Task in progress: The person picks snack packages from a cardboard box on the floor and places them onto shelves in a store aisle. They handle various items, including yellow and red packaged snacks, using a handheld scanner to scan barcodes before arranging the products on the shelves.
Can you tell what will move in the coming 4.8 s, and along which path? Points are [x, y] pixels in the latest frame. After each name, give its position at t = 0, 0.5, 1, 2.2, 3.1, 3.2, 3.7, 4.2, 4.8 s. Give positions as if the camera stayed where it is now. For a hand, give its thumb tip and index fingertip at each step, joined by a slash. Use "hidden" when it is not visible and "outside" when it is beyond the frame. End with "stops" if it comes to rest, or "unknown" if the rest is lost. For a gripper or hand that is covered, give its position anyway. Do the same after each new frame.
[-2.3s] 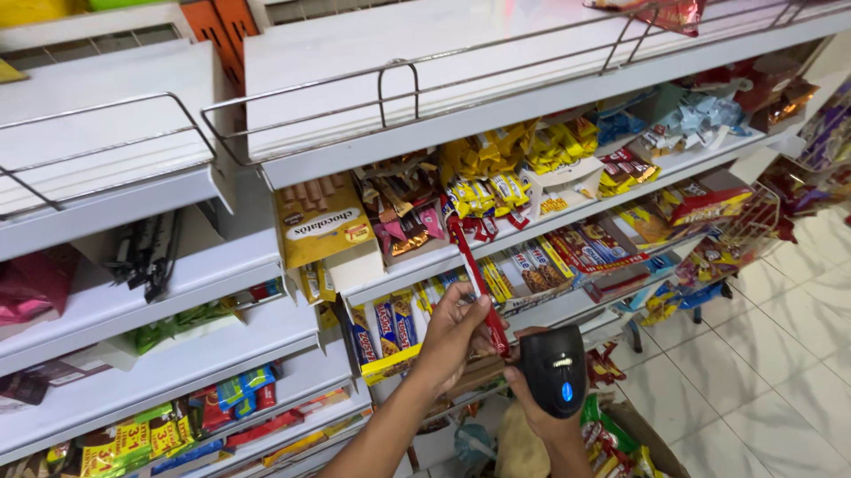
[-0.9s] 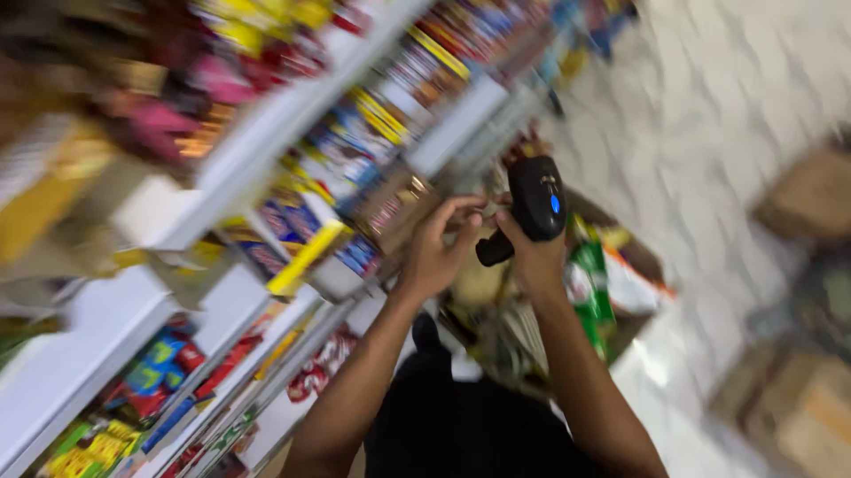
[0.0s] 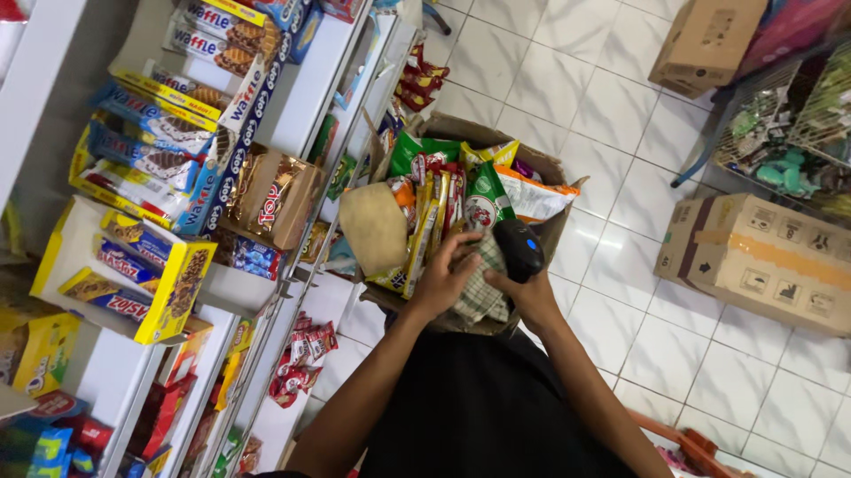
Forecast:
black handheld barcode scanner: [517, 248] [553, 238] [548, 239] [588, 215] [538, 244] [546, 243] [524, 278] [542, 270] [522, 268]
green checkered cloth: [481, 285] [496, 272] [490, 272] [517, 235] [500, 274] [507, 273] [499, 302] [514, 299] [503, 311]
gold Chocolatos wafer stick: hidden [440, 205] [447, 204] [499, 227] [463, 218] [434, 231] [429, 228] [441, 267] [441, 270]
yellow and white snack stick: hidden [421, 202] [423, 198] hidden [449, 269] [450, 284] [469, 241] [483, 232] [485, 255]
left hand: [479, 260]/[480, 238] [440, 246]/[431, 220] [445, 239]/[428, 203] [481, 262]/[485, 239] [475, 247]/[473, 239] [456, 242]/[450, 234] [464, 235]/[458, 214] [483, 237]/[478, 228] [471, 241]/[481, 245]
right hand: [489, 276]/[500, 243] [521, 261]/[527, 237] [516, 262]/[522, 240] [535, 230]/[551, 218] [502, 268]/[513, 241] [509, 269]/[519, 243] [505, 300]/[516, 265] [523, 295]/[531, 270] [496, 298]/[502, 279]

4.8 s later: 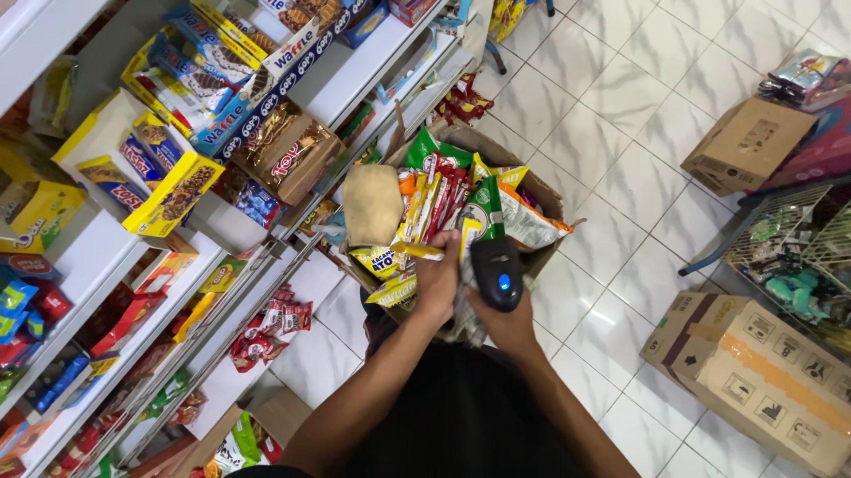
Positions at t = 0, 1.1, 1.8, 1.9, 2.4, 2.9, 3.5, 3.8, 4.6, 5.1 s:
black handheld barcode scanner: [497, 272] [511, 252] [494, 283] [487, 287] [435, 265] [469, 235] [394, 292] [423, 257] [467, 244] [447, 226]
green checkered cloth: [468, 308] [470, 219] stops
gold Chocolatos wafer stick: [422, 251] [367, 239] [398, 231] [394, 233] [338, 235] [388, 226] [367, 215] [361, 218] [394, 230] [402, 252]
yellow and white snack stick: [467, 250] [432, 240] [438, 245] [434, 249] [381, 245] [342, 235] [357, 231] [342, 239] [329, 244] [380, 250]
left hand: [457, 233]/[466, 242] [402, 213]/[407, 213] [437, 227]/[455, 230] [432, 231]/[451, 232] [368, 228]/[393, 224] [326, 220]/[352, 207] [373, 231]/[378, 212] [363, 227]/[366, 212] [330, 224]/[343, 246] [387, 266]/[399, 246]
right hand: [465, 293]/[477, 278] [478, 280]/[484, 262] [483, 314]/[484, 294] [478, 317]/[479, 294] [418, 296]/[426, 265] [430, 249]/[442, 238] [370, 295]/[385, 268] [389, 271]/[400, 254] [429, 252]/[441, 232] [413, 243]/[424, 232]

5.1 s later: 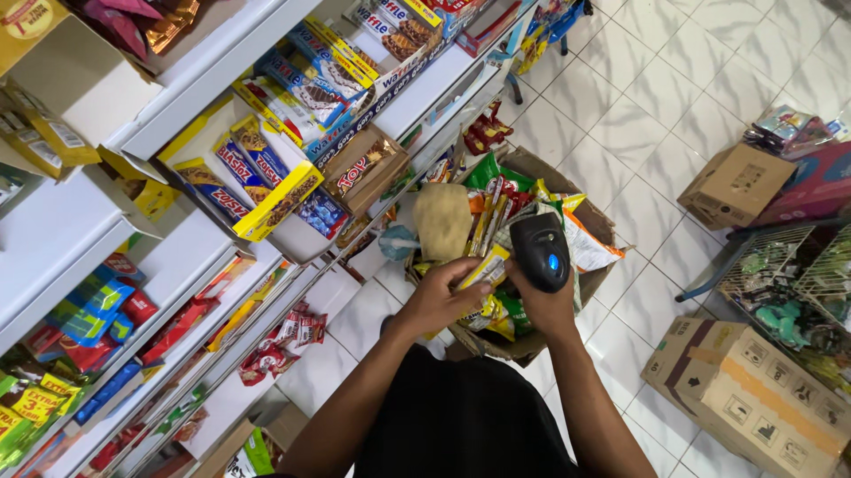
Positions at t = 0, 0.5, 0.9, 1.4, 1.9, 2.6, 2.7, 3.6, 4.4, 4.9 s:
black handheld barcode scanner: [541, 251] [531, 243] [490, 285] [493, 277] [471, 256] [442, 253] [447, 250] [307, 163] [437, 212] [520, 234]
gold Chocolatos wafer stick: [497, 274] [482, 271] [448, 251] [444, 255] [416, 243] [383, 249] [383, 246] [172, 106] hidden hidden
yellow and white snack stick: [479, 271] [461, 266] [425, 261] [422, 261] [398, 263] [339, 252] [334, 254] [215, 238] [337, 201] [421, 166]
left hand: [490, 286]/[494, 268] [481, 290]/[484, 261] [443, 272]/[442, 246] [441, 277]/[436, 256] [414, 260]/[417, 241] [356, 229]/[356, 217] [349, 228]/[341, 217] [177, 219]/[173, 193] [308, 175]/[301, 161] [423, 171]/[396, 147]
right hand: [507, 265]/[516, 255] [500, 262]/[506, 252] [483, 314]/[483, 289] [486, 307]/[488, 287] [455, 286]/[461, 269] [418, 290]/[423, 269] [423, 284]/[427, 261] [275, 166]/[288, 123] [397, 243]/[400, 211] [476, 241]/[490, 225]

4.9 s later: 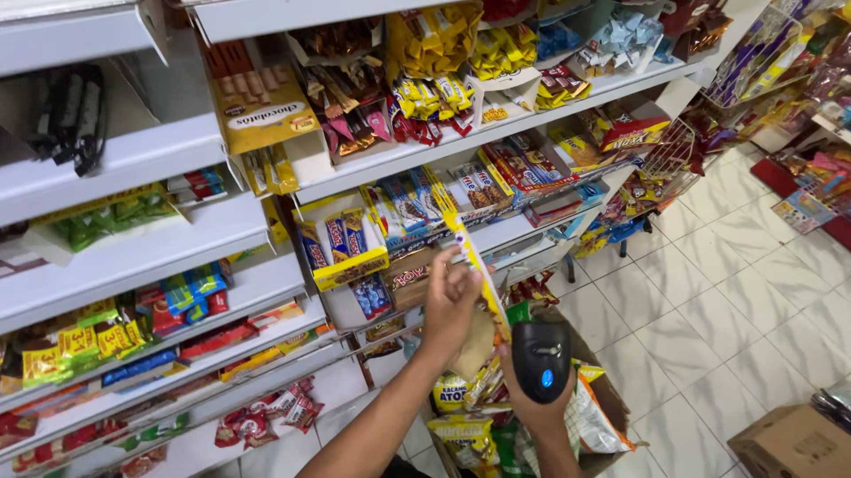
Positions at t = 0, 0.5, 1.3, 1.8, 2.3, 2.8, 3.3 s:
black handheld barcode scanner: [541, 358] [564, 304] [541, 177] [519, 134] [547, 322] [542, 416] [560, 431]
green checkered cloth: [574, 418] [574, 418] [574, 418] [574, 418] [574, 418] [537, 381] [528, 397]
yellow and white snack stick: [477, 272] [502, 213] [500, 127] hidden hidden hidden hidden
left hand: [478, 275]/[463, 251] [510, 238]/[489, 200] [452, 199]/[450, 163] [454, 196]/[454, 160] [514, 325]/[522, 309] [498, 419]/[506, 395] [492, 420]/[494, 400]
right hand: [501, 350]/[517, 341] [521, 287]/[540, 282] [508, 158]/[547, 158] [485, 144]/[495, 134] [518, 327]/[528, 318] [527, 427]/[553, 412] [539, 435]/[566, 433]

